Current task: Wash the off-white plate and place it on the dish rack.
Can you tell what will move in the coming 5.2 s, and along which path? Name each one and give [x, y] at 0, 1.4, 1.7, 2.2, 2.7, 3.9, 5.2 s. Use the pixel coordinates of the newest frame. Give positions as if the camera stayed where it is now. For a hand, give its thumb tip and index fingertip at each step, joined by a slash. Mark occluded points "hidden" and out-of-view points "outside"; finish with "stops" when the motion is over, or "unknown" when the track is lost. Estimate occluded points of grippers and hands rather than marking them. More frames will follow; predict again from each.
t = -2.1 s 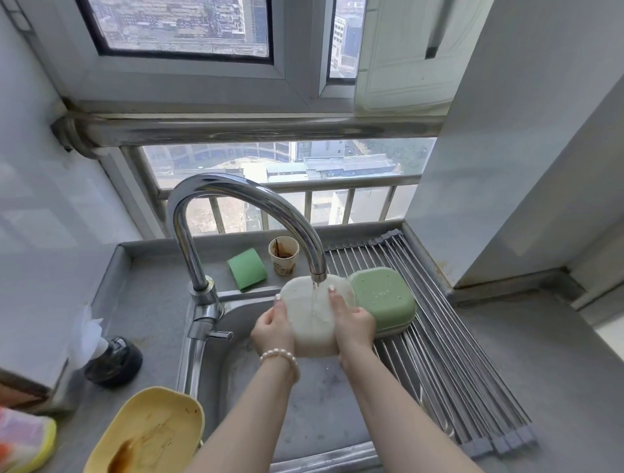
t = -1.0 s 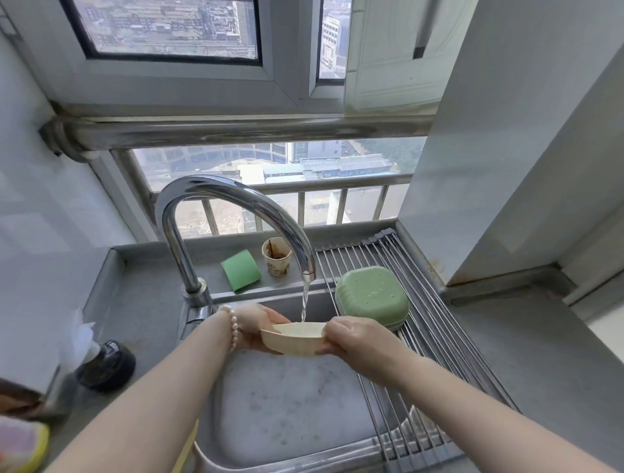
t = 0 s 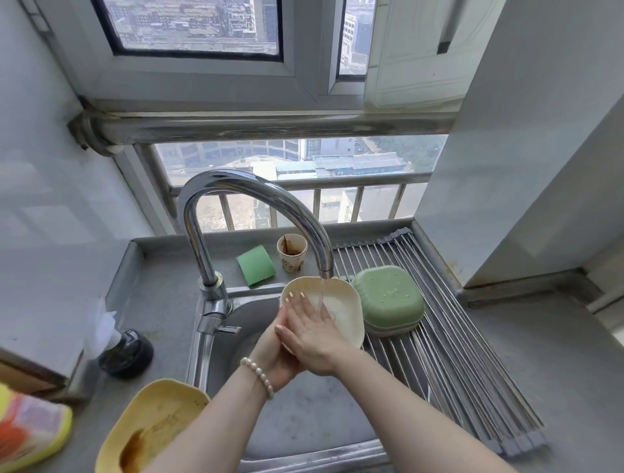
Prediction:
off-white square plate: [325, 312] [304, 314] [302, 317] [292, 319] [287, 316] [286, 325] [295, 333]
left hand: [287, 300]/[315, 304] [268, 302]/[303, 316] [262, 295]/[290, 313] [262, 307]/[277, 320] [266, 325]/[273, 321] [270, 341]/[279, 336] [291, 341]/[275, 329]
right hand: [276, 325]/[286, 295] [270, 350]/[264, 309] [278, 359]/[271, 350] [320, 363]/[325, 327] [287, 366]/[288, 363] [306, 362]/[312, 335] [336, 391]/[323, 385]

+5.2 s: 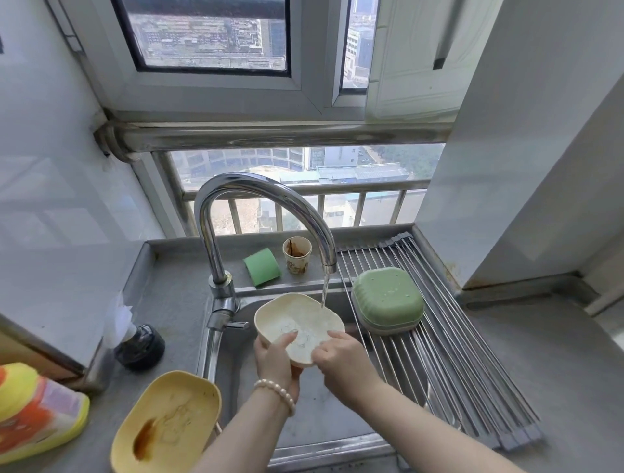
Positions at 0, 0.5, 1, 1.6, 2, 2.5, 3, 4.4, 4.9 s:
off-white square plate: [299, 328] [309, 331] [329, 314] [316, 312] [319, 318] [328, 317] [313, 330] [320, 327] [311, 315]
left hand: [296, 335]/[280, 325] [282, 326]/[285, 316] [286, 305]/[319, 301] [274, 288]/[291, 309] [288, 301]/[304, 311] [337, 283]/[299, 287] [286, 286]/[292, 304] [274, 303]/[281, 327] [266, 310]/[274, 328]
right hand: [339, 383]/[325, 377] [295, 346]/[318, 319] [300, 328]/[306, 294] [299, 361]/[296, 339] [322, 327]/[349, 336] [360, 298]/[345, 312] [300, 286]/[322, 280] [324, 277]/[337, 290] [338, 282]/[348, 295]

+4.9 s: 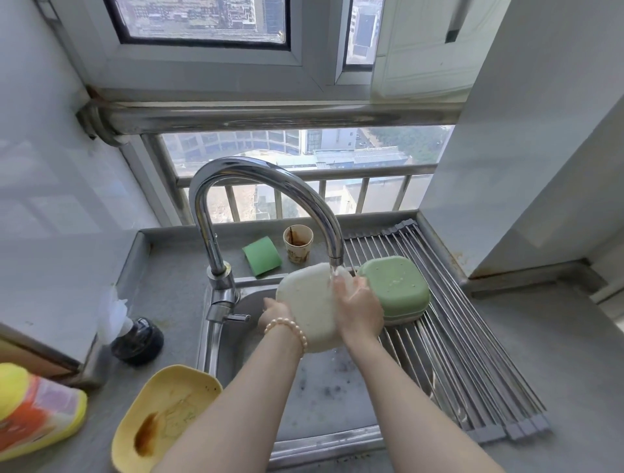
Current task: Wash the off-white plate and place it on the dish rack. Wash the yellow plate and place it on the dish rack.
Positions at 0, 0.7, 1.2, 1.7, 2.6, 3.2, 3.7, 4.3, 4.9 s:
off-white square plate: [314, 307] [318, 316] [320, 311] [343, 297] [322, 323] [317, 319] [329, 315] [314, 331] [372, 303]
left hand: [267, 302]/[275, 320] [321, 297]/[299, 266] [285, 293]/[306, 314] [296, 286]/[329, 284] [278, 303]/[296, 322] [282, 318]/[291, 277] [290, 309]/[295, 313] [273, 342]/[279, 344] [265, 321]/[260, 330]
right hand: [342, 273]/[352, 286] [341, 267]/[332, 291] [318, 318]/[334, 335] [308, 306]/[323, 273] [354, 322]/[358, 301] [339, 325]/[337, 330] [363, 299]/[349, 287] [334, 378]/[340, 330] [394, 300]/[403, 294]

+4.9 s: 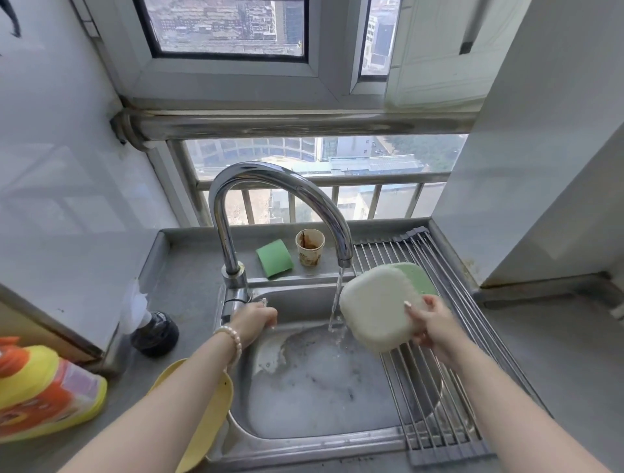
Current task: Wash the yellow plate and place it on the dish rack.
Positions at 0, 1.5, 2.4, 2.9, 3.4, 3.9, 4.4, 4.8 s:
off-white square plate: [381, 307] [403, 293] stops
yellow square plate: [200, 414] [196, 415] [312, 354] [329, 353] [317, 352] [318, 358] [305, 376] [309, 370]
left hand: [276, 320]/[271, 328] [232, 340]/[228, 342] [285, 310]/[294, 310] [293, 314]/[302, 312] [285, 303]/[298, 308] [289, 326]/[290, 319] [280, 335]/[290, 328] [292, 329]/[308, 330]
right hand: [404, 305]/[412, 300] [293, 341]/[293, 352] [308, 377]/[323, 338] [295, 349]/[313, 314] [325, 384]/[301, 364] [375, 399]/[357, 391] [339, 364]/[345, 366] [323, 380]/[309, 378]

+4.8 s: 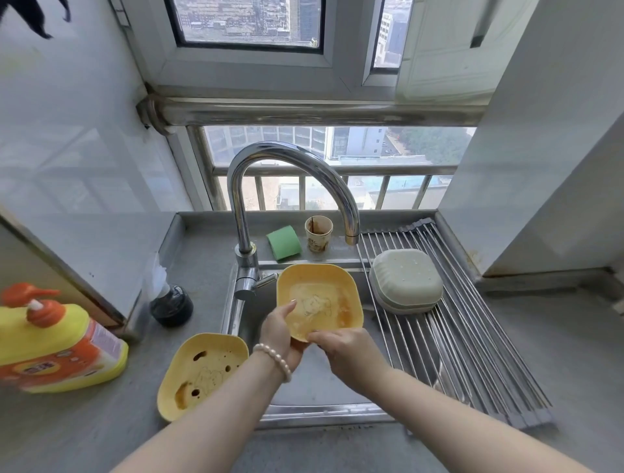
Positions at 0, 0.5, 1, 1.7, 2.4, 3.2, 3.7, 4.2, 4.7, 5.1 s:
yellow square plate: [320, 302] [310, 296] [311, 293] [333, 313] [336, 310] [313, 304] [329, 321] [341, 320] [322, 290] [316, 303]
left hand: [300, 303]/[315, 305] [318, 314]/[326, 313] [316, 314]/[323, 311] [288, 292]/[303, 298] [317, 298]/[321, 303] [275, 292]/[292, 299] [303, 276]/[303, 289] [336, 271]/[329, 285] [284, 284]/[294, 296] [289, 309]/[295, 299]
right hand: [328, 351]/[314, 348] [318, 342]/[309, 348] [329, 341]/[322, 342] [287, 335]/[285, 311] [372, 268]/[380, 295] [314, 317]/[312, 291] [320, 267]/[330, 284] [349, 264]/[352, 278] [301, 298]/[302, 284] [336, 269]/[335, 271]

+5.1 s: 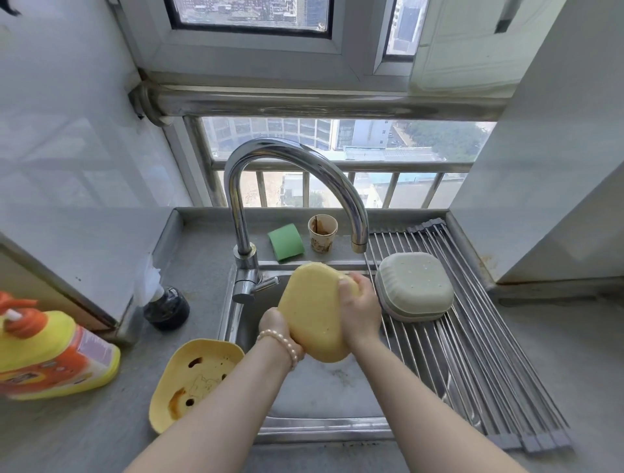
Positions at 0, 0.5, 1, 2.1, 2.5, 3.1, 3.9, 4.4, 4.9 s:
yellow square plate: [318, 311] [316, 327] [307, 343] [334, 301] [336, 293] [342, 311] [348, 294] [331, 289] [343, 320]
chrome faucet lever: [264, 284] [264, 284] [264, 282] [259, 296] stops
left hand: [290, 315]/[296, 306] [306, 343]/[316, 338] [273, 340]/[274, 325] [303, 303]/[315, 305] [300, 285]/[314, 288] [308, 301]/[324, 308] [367, 275]/[323, 263] [284, 266]/[288, 283] [332, 264]/[320, 279]
right hand: [340, 276]/[339, 276] [326, 289]/[344, 291] [283, 298]/[275, 273] [323, 321]/[334, 304] [301, 333]/[299, 306] [315, 349]/[305, 296] [377, 258]/[366, 274] [309, 303]/[309, 274] [362, 271]/[355, 284]

